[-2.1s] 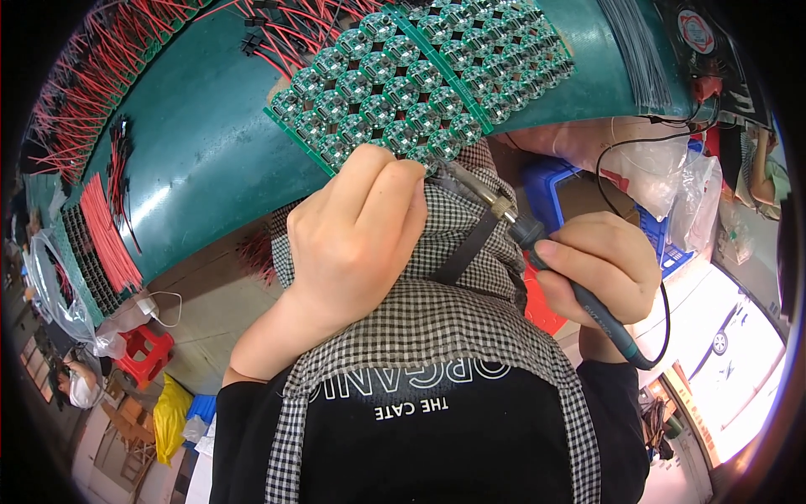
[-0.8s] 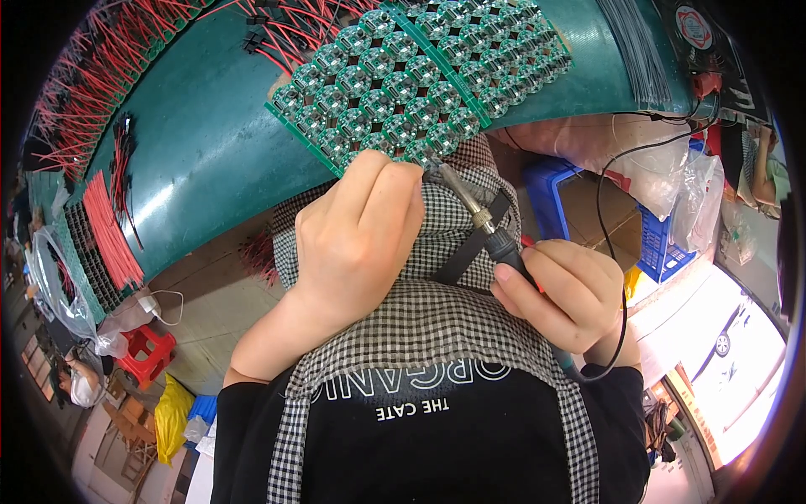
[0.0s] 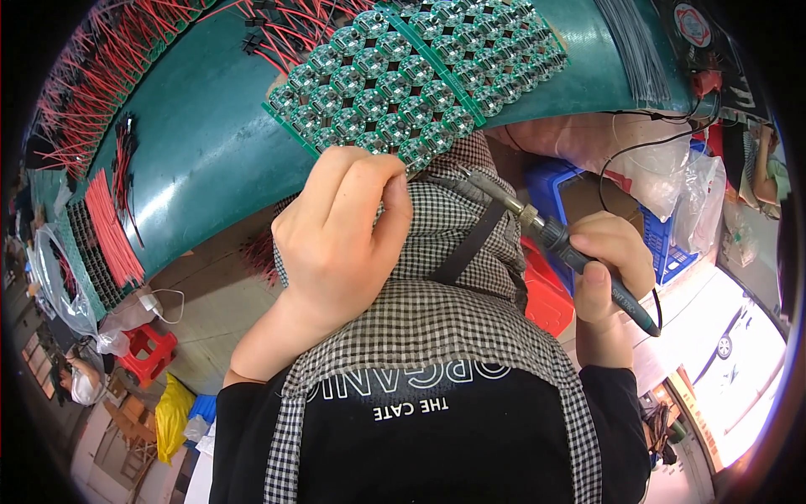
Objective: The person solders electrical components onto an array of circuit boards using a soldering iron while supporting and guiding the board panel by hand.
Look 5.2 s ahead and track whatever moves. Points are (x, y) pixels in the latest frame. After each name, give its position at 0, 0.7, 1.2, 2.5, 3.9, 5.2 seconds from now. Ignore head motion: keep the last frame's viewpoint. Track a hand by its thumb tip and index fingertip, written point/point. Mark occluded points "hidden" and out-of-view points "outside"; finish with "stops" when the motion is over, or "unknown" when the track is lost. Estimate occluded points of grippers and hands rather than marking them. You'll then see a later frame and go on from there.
dark teal soldering iron: (564, 248) (556, 224) (562, 215) (544, 233) (541, 238) (552, 232)
thin piece of solder wire: (416, 175) (428, 139) (435, 141) hidden hidden (432, 162)
left hand: (389, 178)/(392, 172) (411, 163)/(415, 152) (419, 163)/(425, 156) (415, 165)/(419, 155) (420, 172)/(420, 162) (408, 167)/(412, 164)
right hand: (574, 267)/(574, 237) (556, 235)/(564, 212) (555, 235)/(567, 202) (536, 251)/(548, 227) (527, 258)/(537, 237) (545, 249)/(552, 223)

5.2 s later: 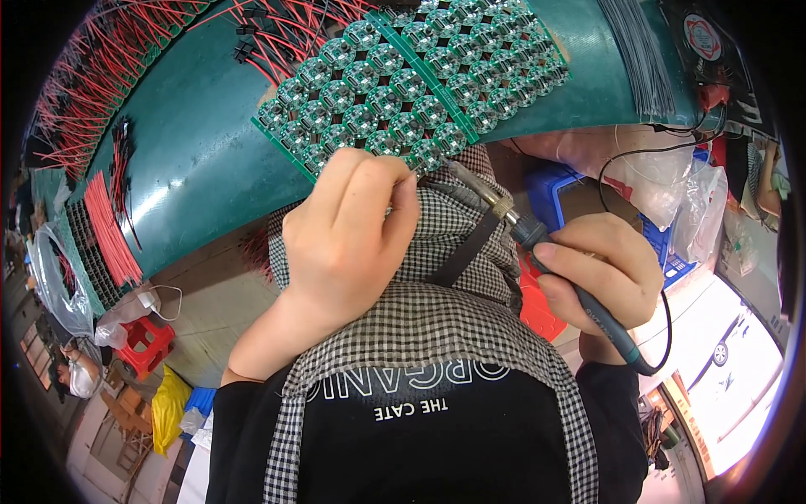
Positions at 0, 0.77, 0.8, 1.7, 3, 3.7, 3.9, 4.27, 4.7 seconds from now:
dark teal soldering iron: (544, 252) (551, 229) (550, 228) (541, 248) (568, 203) (553, 230) (548, 227) (562, 230) (561, 227)
thin piece of solder wire: (424, 176) (420, 144) (419, 144) (405, 151) (427, 140) hidden hidden hidden hidden
left hand: (401, 180)/(404, 178) (393, 157)/(394, 150) (392, 157)/(393, 151) (380, 163)/(379, 157) (397, 152)/(400, 148) stops
right hand: (536, 267)/(543, 244) (549, 255)/(559, 219) (547, 258)/(557, 220) (537, 273)/(548, 234) (569, 210)/(573, 181) (547, 237)/(554, 207) (542, 231)/(551, 203) (557, 228)/(564, 205) (553, 217)/(559, 196)

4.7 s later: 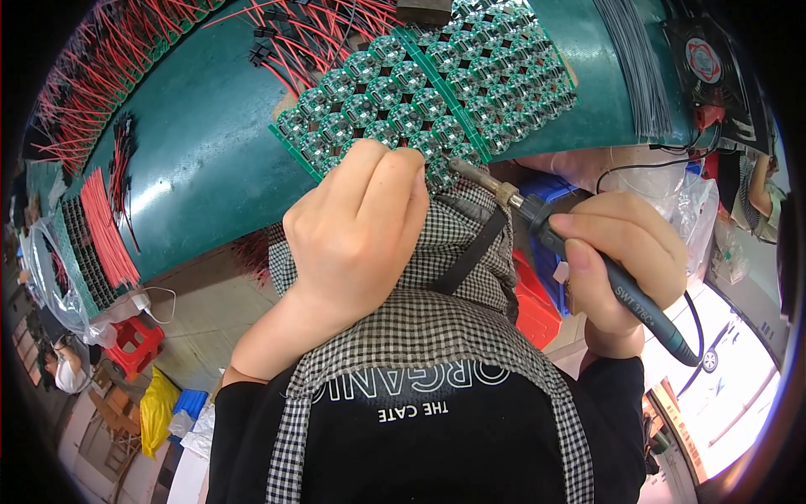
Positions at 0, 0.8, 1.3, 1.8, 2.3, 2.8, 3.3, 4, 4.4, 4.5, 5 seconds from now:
dark teal soldering iron: (567, 243) (572, 224) (560, 223) (534, 211) (533, 212) (564, 219) (560, 201) (553, 223) (553, 222) (548, 222) (507, 238)
thin piece of solder wire: hidden hidden (409, 137) (404, 139) (399, 142) (402, 145) (405, 143) (410, 141) (413, 140) (413, 140) (374, 129)
left hand: (409, 170)/(412, 165) (409, 171)/(411, 170) (383, 153)/(384, 144) (381, 155)/(382, 148) (381, 165)/(379, 147) (378, 166)/(378, 152) (387, 153)/(391, 145) (387, 161)/(385, 144) (389, 158)/(390, 144) (389, 159)/(390, 145) (389, 165)/(397, 150)
right hand: (559, 234)/(566, 215) (573, 222)/(574, 198) (555, 233)/(567, 201) (528, 239)/(541, 201) (530, 235)/(538, 199) (570, 234)/(573, 199) (559, 207)/(565, 179) (559, 229)/(565, 206) (556, 225)/(561, 202) (550, 224)/(556, 203) (504, 254)/(509, 235)

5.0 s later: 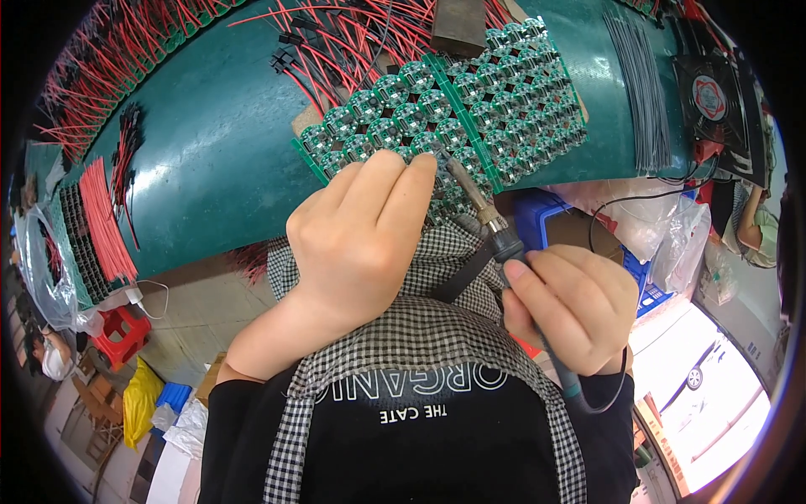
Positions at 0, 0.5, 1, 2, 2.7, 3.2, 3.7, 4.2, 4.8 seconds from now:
dark teal soldering iron: (516, 265) (579, 236) (589, 216) (570, 218) (550, 212) (562, 234) (550, 220) (559, 236) (527, 239)
thin piece of solder wire: (400, 149) (355, 136) (376, 133) (409, 128) hidden hidden hidden hidden hidden
left hand: (407, 183)/(418, 170) (293, 162)/(293, 144) unknown
right hand: (512, 279)/(519, 263) (576, 261)/(589, 224) (597, 223)/(601, 199) (569, 224)/(578, 199) (546, 235)/(562, 204) (562, 243)/(573, 218) (540, 239)/(555, 211) (563, 248)/(571, 222) (523, 252)/(533, 229)

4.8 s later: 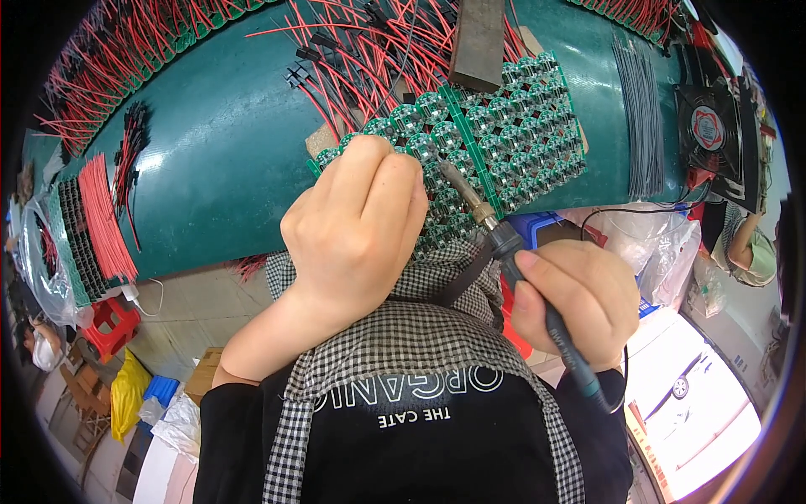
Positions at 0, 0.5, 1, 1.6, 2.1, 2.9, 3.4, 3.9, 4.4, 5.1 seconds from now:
dark teal soldering iron: (519, 262) (498, 272) (564, 266) (539, 228) (532, 223) (554, 230) (524, 238) (527, 232) (565, 221) (515, 235)
thin piece of solder wire: hidden hidden (400, 157) hidden hidden (412, 138) hidden hidden hidden hidden
left hand: (403, 171)/(402, 179) (405, 177)/(406, 177) (381, 169)/(379, 161) (398, 153)/(397, 143) (388, 153)/(390, 151) (388, 158)/(388, 145) (387, 155)/(389, 146) (380, 163)/(381, 150) (404, 146)/(406, 131) (408, 145)/(412, 137)
right hand: (515, 273)/(526, 254) (494, 284)/(503, 271) (560, 277)/(574, 254) (534, 232)/(550, 216) (523, 238)/(537, 207) (550, 243)/(563, 217) (519, 250)/(527, 223) (522, 237)/(526, 215) (572, 224)/(579, 206) (509, 244)/(516, 227)

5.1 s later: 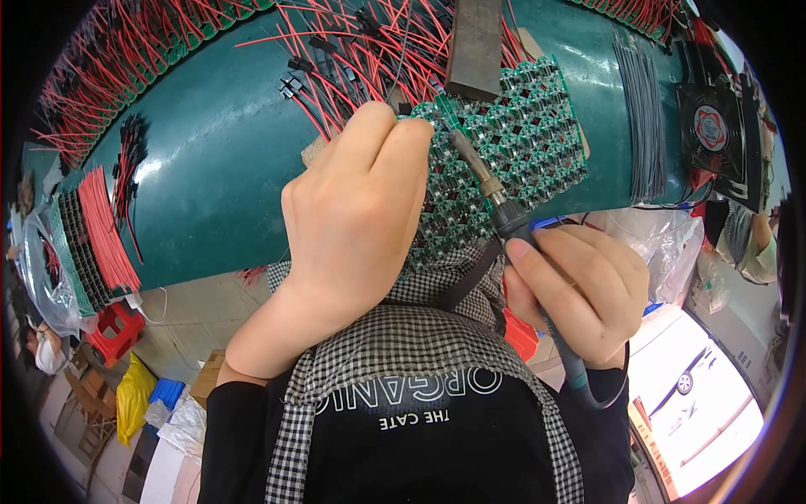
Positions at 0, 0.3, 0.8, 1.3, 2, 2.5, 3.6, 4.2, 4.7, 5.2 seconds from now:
dark teal soldering iron: (524, 247) (583, 211) (582, 253) (565, 259) (578, 251) (573, 287) (583, 266) (573, 298) (540, 307) (572, 292)
thin piece of solder wire: hidden hidden (448, 162) hidden hidden (468, 188) hidden (476, 211) hidden hidden
left hand: (415, 152)/(420, 145) (416, 153)/(416, 144) (410, 170)/(419, 161) (430, 170)/(435, 161) (427, 174)/(430, 172) (439, 198)/(448, 190) (442, 198)/(447, 196) (449, 218)/(456, 214) (447, 220)/(461, 211) (457, 212)/(466, 204)
right hand: (518, 255)/(525, 240) (577, 223)/(584, 199) (587, 255)/(593, 241) (568, 263)/(576, 248) (567, 261)/(577, 240) (579, 300)/(582, 281) (571, 277)/(582, 260) (576, 309)/(577, 293) (533, 321)/(542, 310) (568, 292)/(581, 284)

